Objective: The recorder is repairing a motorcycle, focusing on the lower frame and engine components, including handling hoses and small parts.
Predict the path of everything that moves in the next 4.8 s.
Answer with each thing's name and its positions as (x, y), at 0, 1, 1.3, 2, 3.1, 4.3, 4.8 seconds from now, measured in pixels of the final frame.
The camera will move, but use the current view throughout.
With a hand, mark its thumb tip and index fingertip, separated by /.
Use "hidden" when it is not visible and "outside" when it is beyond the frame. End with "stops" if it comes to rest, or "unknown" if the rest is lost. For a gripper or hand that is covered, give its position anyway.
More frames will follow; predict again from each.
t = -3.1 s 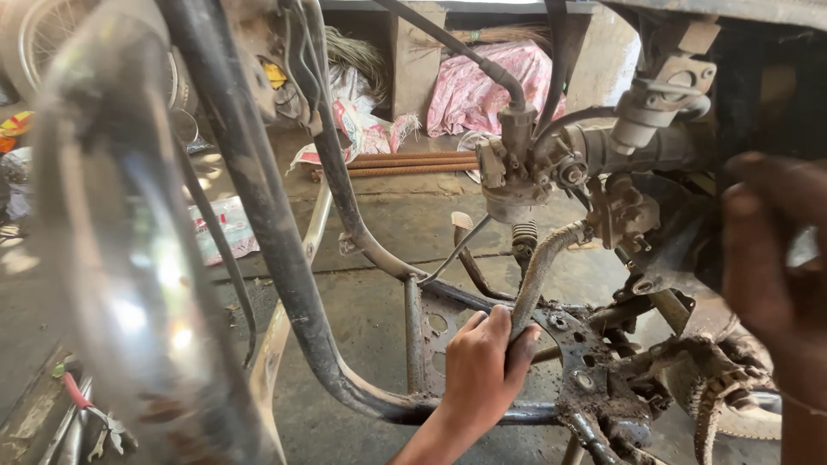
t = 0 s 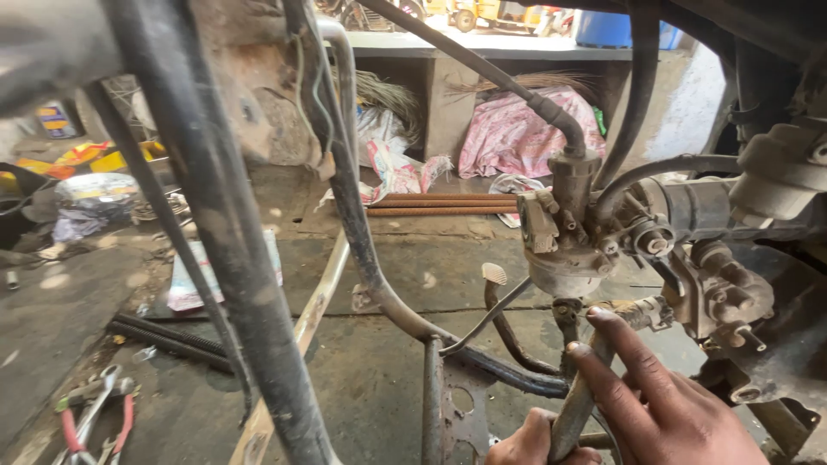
braided hose with flanged metal pipe: (578, 403) (572, 392) (555, 404) (570, 397) (528, 368) (541, 387) (531, 382)
left hand: (585, 441)/(570, 424) (585, 425)/(565, 424) (569, 427)/(554, 414) (578, 428)/(555, 431) (501, 396)/(494, 385) (542, 417)/(533, 426) (539, 415)/(529, 419)
right hand: (605, 407)/(587, 353) (605, 376)/(584, 334) (587, 361)/(570, 326) (612, 393)/(584, 341) (596, 379)/(591, 320) (582, 384)/(563, 338) (554, 372)/(540, 333)

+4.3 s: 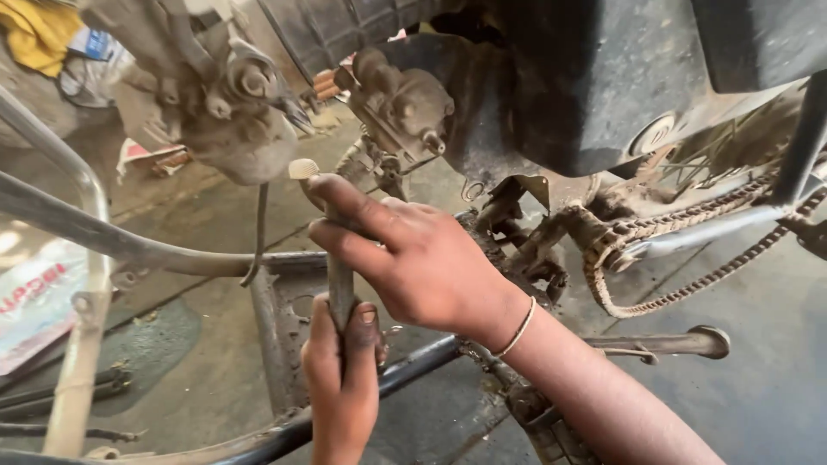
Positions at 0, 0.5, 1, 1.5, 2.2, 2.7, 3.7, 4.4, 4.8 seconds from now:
braided hose with flanged metal pipe: (341, 287) (332, 286) (343, 292) (345, 298) (341, 307) (341, 304) (334, 300) (353, 279) (360, 270)
left hand: (364, 310)/(366, 321) (361, 311)/(362, 316) (369, 313)/(370, 317) (380, 314)/(371, 317) (369, 320)/(362, 321) (371, 316)/(365, 319) (357, 305)/(357, 315) (373, 317)/(366, 325) (381, 318)/(373, 329)
right hand: (371, 266)/(324, 230) (340, 268)/(303, 236) (353, 270)/(310, 240) (314, 258)/(306, 189) (313, 253)/(320, 192) (310, 260)/(312, 197) (302, 256)/(311, 194) (377, 271)/(390, 217) (426, 180)/(435, 162)

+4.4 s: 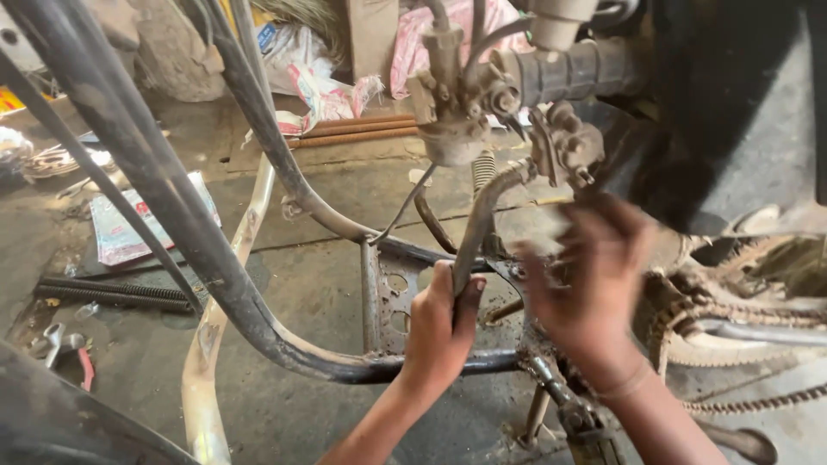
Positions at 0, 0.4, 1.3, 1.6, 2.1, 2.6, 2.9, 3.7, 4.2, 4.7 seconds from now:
braided hose with flanged metal pipe: (470, 248) (481, 242) (475, 251) (472, 250) (472, 250) (464, 246) (455, 244) (451, 211) (513, 254) (533, 302)
left hand: (478, 282)/(467, 287) (488, 283)/(474, 290) (485, 282)/(473, 286) (481, 281)/(471, 287) (483, 280)/(467, 288) (475, 273)/(465, 271) (468, 269)/(463, 270) (422, 241)/(445, 261) (466, 275)/(489, 287) (418, 304)/(410, 280)
right hand: (524, 235)/(560, 196) (587, 182)/(603, 170) (606, 199)/(602, 189) (602, 204)/(595, 191) (599, 219)/(596, 200) (521, 241)/(525, 244) (470, 331)/(455, 286) (498, 345)/(470, 326) (516, 367)/(512, 354) (495, 419)/(529, 407)

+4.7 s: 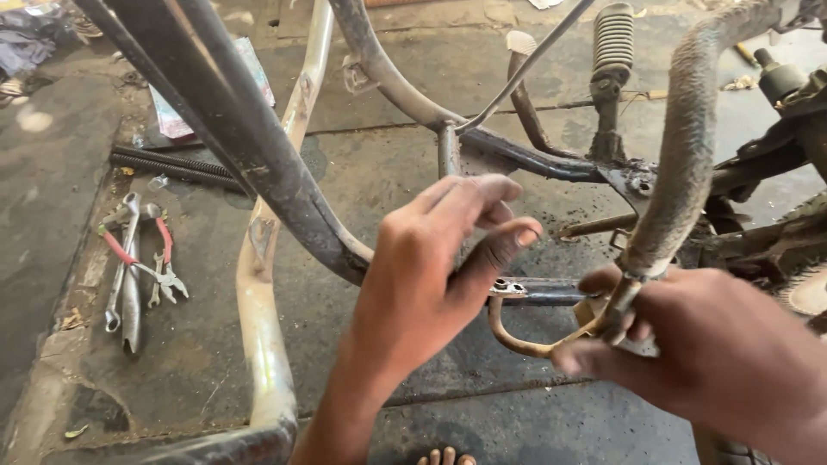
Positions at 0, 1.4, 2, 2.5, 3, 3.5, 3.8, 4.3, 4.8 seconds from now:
braided hose with flanged metal pipe: (656, 239) (679, 279) (662, 258) (659, 267) (654, 269) (651, 271) (649, 273) (646, 269) (643, 269)
left hand: (528, 233)/(514, 198) (551, 406)/(553, 338) (525, 339)/(530, 280) (527, 337)/(523, 280) (520, 329)/(518, 275) (519, 333)/(521, 290) (517, 340)/(521, 299) (514, 348)/(523, 307) (517, 340)/(512, 305)
right hand: (587, 372)/(626, 361) (633, 324)/(610, 294) (625, 284)/(610, 271) (624, 291)/(604, 278) (617, 298)/(597, 279) (617, 304)/(602, 285) (614, 308)/(601, 289) (610, 305)/(597, 284) (610, 302)/(596, 283)

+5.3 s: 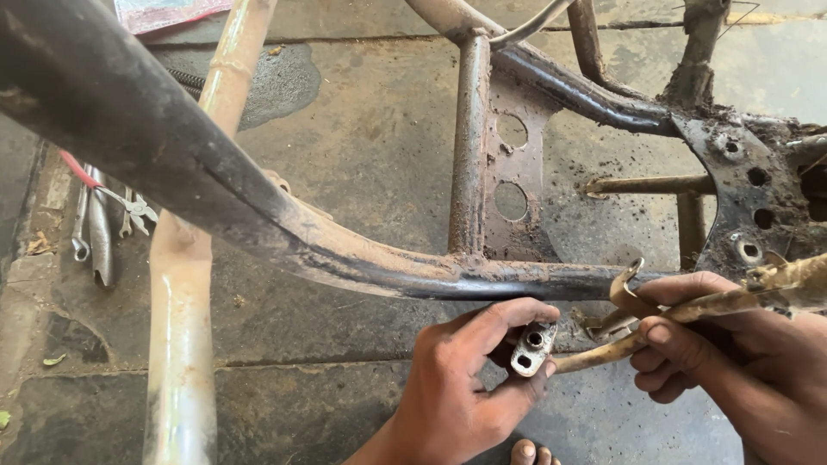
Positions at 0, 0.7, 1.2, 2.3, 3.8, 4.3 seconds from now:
braided hose with flanged metal pipe: (730, 301) (727, 298) (724, 299) (722, 299) (714, 296) (721, 293)
left hand: (546, 370)/(548, 313) (538, 354)/(519, 326) (542, 354)/(524, 338) (542, 348)/(509, 337) (538, 346)/(516, 342) (540, 349)/(502, 326)
right hand: (660, 325)/(647, 297) (660, 323)/(644, 299) (659, 323)/(644, 300) (652, 326)/(634, 294) (647, 325)/(631, 291) (651, 321)/(638, 288)

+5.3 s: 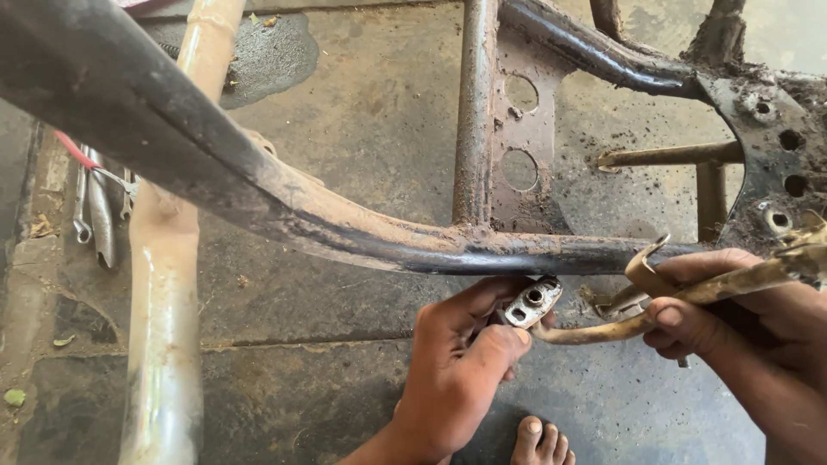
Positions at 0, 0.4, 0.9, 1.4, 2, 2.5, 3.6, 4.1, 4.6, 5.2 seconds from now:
braided hose with flanged metal pipe: (742, 280) (733, 282) (734, 281) (725, 281) (717, 282) (725, 293) (704, 310) (722, 306) (722, 300) (732, 323)
left hand: (515, 330)/(547, 301) (507, 322)/(544, 310) (502, 321)/(543, 303) (496, 319)/(541, 304) (497, 306)/(540, 305) (498, 326)/(531, 315) (491, 356)/(509, 311) (508, 339)/(529, 311) (518, 358)/(534, 311) (488, 346)/(523, 334)
right hand: (667, 310)/(656, 272) (653, 316)/(654, 276) (648, 321)/(648, 285) (643, 319)/(645, 284) (647, 320)/(641, 287) (644, 329)/(636, 293) (668, 325)/(667, 285) (672, 321)/(676, 283) (676, 310)/(677, 274) (663, 343)/(658, 302)

